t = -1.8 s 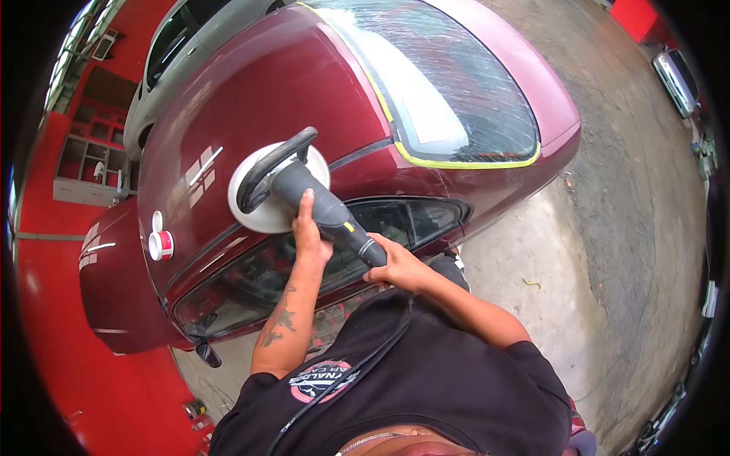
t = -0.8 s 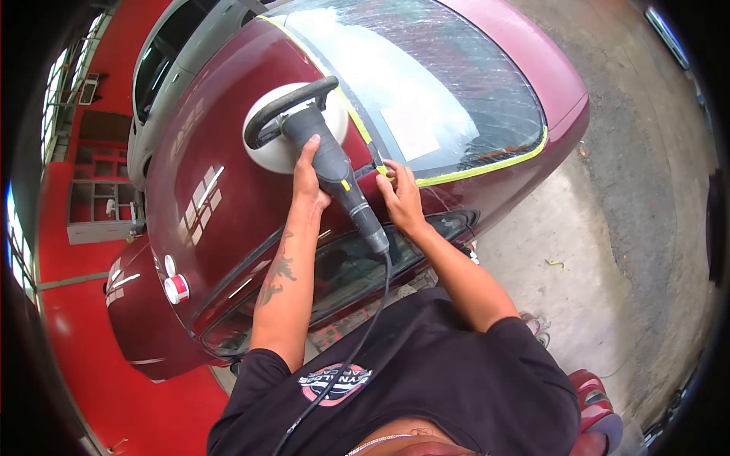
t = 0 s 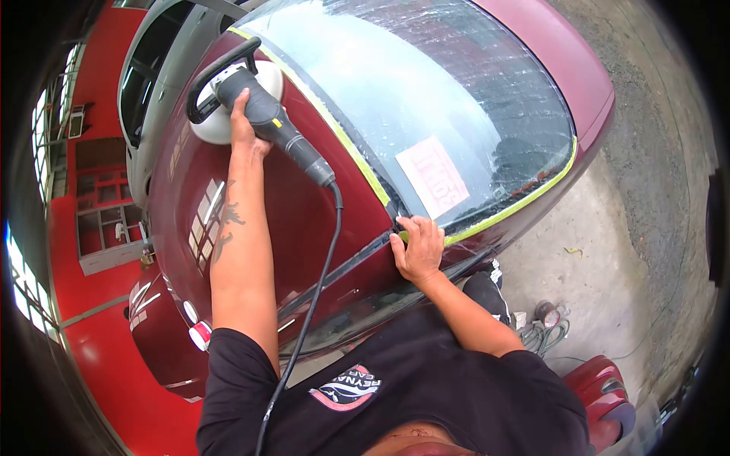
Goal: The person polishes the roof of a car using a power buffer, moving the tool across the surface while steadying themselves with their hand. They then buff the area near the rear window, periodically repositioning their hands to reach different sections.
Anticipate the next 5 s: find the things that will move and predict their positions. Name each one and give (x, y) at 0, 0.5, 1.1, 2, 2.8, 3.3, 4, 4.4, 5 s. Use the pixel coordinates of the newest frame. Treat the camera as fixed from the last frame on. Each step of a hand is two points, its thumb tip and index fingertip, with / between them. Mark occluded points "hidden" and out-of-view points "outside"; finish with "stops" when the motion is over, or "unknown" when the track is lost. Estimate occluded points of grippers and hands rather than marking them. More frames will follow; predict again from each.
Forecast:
gray power buffer with white pad: (251, 104) (252, 97) (289, 182) (263, 153) (225, 132) (248, 113) (233, 183) (283, 180) (271, 251)
left hand: (244, 88)/(267, 96) (244, 81)/(266, 91) (284, 178)/(315, 183) (251, 143)/(281, 146) (213, 120)/(239, 121) (239, 102)/(266, 107) (223, 174)/(253, 172) (277, 177)/(307, 179) (265, 250)/(295, 246)

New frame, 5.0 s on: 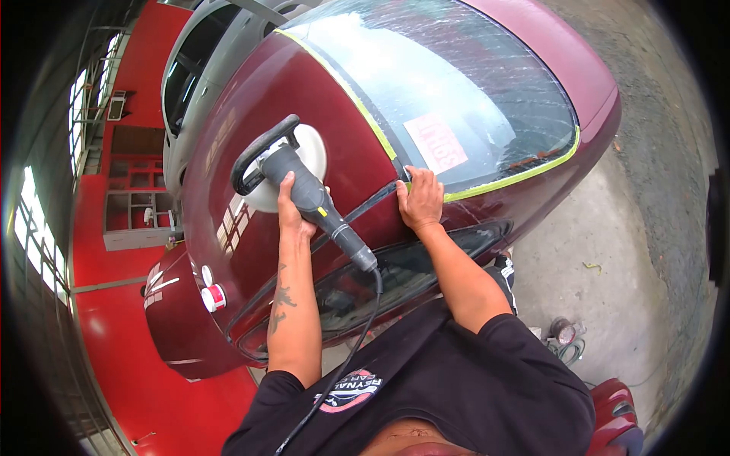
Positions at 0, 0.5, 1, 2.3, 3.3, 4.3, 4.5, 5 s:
gray power buffer with white pad: (291, 176) (326, 172) (324, 204) (352, 203) (339, 173) (292, 68) (289, 66) (295, 88)
left hand: (286, 171)/(312, 178) (327, 170)/(350, 178) (322, 207)/(351, 213) (356, 211)/(373, 210) (339, 174)/(359, 186) (287, 59)/(303, 70) (286, 55)/(299, 68) (292, 78)/(307, 90)
right hand: (398, 182)/(408, 166) (402, 215)/(404, 208) (373, 309)/(378, 261) (394, 319)/(399, 277) (410, 162)/(428, 147) (406, 169)/(420, 153) stops

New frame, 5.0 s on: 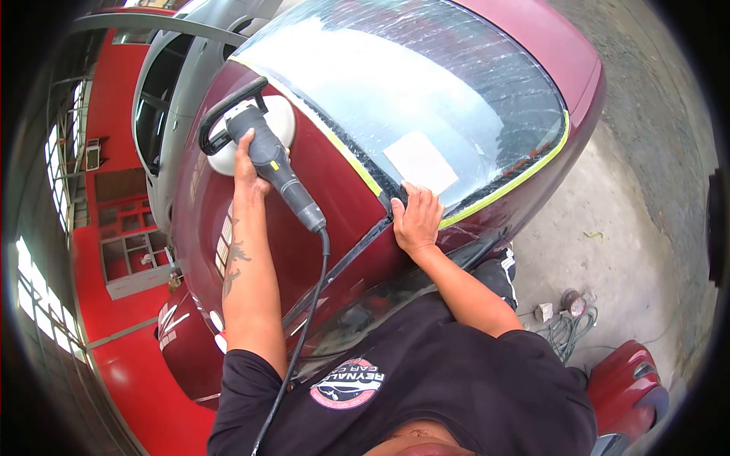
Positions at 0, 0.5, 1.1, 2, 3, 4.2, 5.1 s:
gray power buffer with white pad: (257, 137) (286, 177) (332, 246) (279, 296) (252, 276) (314, 253) (247, 346)
left hand: (250, 128)/(271, 135) (280, 172)/(306, 179) (336, 239)/(355, 239) (280, 293)/(304, 279) (250, 274)/(275, 258) (330, 275)/(333, 256) (249, 344)/(258, 328)
right hand: (393, 201)/(406, 181) (397, 199)/(413, 179) (378, 347)/(378, 319) (358, 352)/(347, 310) (332, 317)/(310, 277) (405, 318)/(393, 280) (304, 358)/(279, 340)

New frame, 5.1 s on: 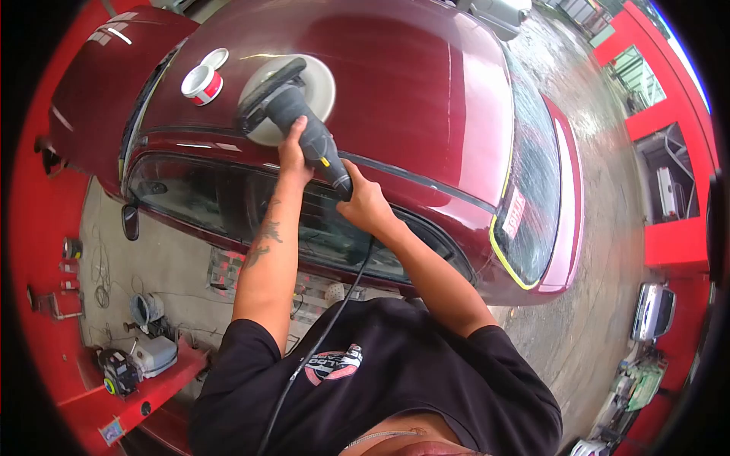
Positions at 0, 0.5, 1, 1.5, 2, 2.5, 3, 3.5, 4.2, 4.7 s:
gray power buffer with white pad: (293, 115) (406, 137) (482, 172) (383, 135) (316, 99) (476, 130) (386, 80) (373, 58) (439, 48) (344, 25)
left hand: (300, 116)/(312, 122) (424, 150)/(419, 149) (495, 199)/(484, 188) (403, 150)/(395, 145) (331, 95)/(331, 103) (321, 136)/(307, 141) stops
right hand: (345, 203)/(344, 159) (411, 231)/(438, 196) (453, 260)/(481, 238) (409, 232)/(426, 190) (349, 172)/(370, 143) (471, 203)/(482, 195) (408, 154)/(423, 136) (396, 122)/(410, 106) (443, 96)/(455, 94) (362, 68)/(378, 62)

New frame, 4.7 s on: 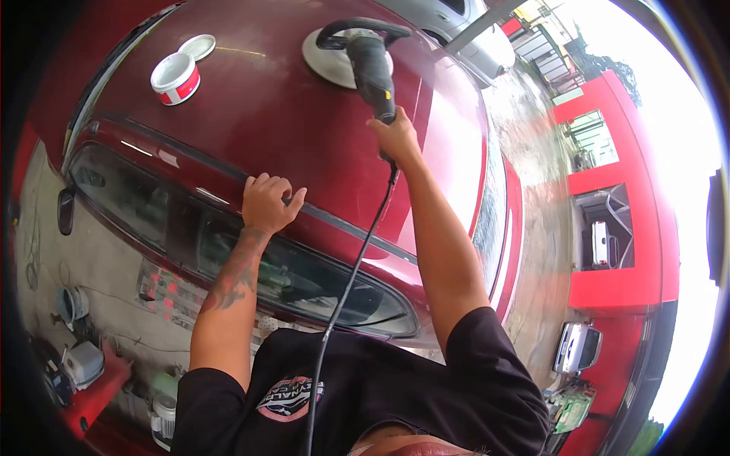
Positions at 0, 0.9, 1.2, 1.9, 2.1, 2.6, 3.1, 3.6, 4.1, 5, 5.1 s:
gray power buffer with white pad: (366, 63) (481, 157) (481, 163) (378, 74) (377, 72) (422, 96) (465, 131) (481, 155) (424, 94) (452, 125) (465, 134)
right hand: (370, 122)/(386, 118) (464, 203)/(472, 204) (464, 214)/(472, 214) (382, 138)/(398, 133) (382, 135)/(396, 131) (418, 155)/(431, 151) (451, 182)/(460, 181) (465, 202)/(472, 203) (418, 150)/(430, 146) (445, 182)/(453, 177) (453, 187)/(462, 186)

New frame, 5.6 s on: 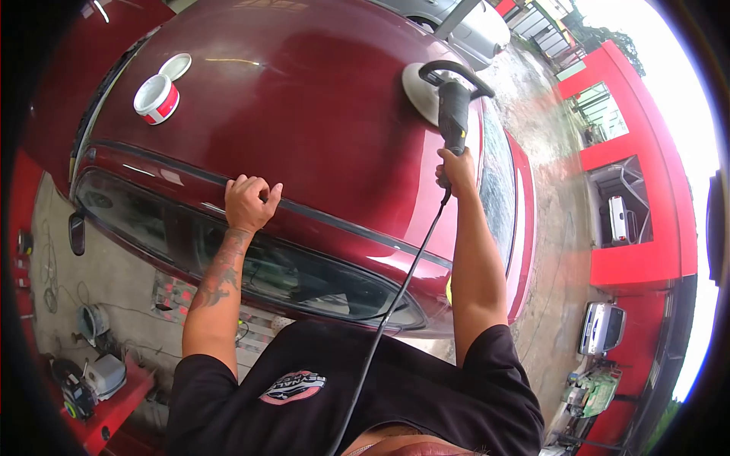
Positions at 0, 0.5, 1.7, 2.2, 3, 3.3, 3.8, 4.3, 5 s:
gray power buffer with white pad: (451, 104) (348, 65) (395, 103) (354, 108) (449, 164) (377, 123) (347, 138) (468, 218) (362, 168)
right hand: (439, 151)/(449, 151) (358, 129)/(377, 118) (399, 176)/(413, 165) (373, 193)/(391, 170) (439, 235)/(449, 230) (388, 210)/(406, 186) (373, 232)/(390, 202) (443, 291)/(452, 282) (378, 265)/(399, 235)

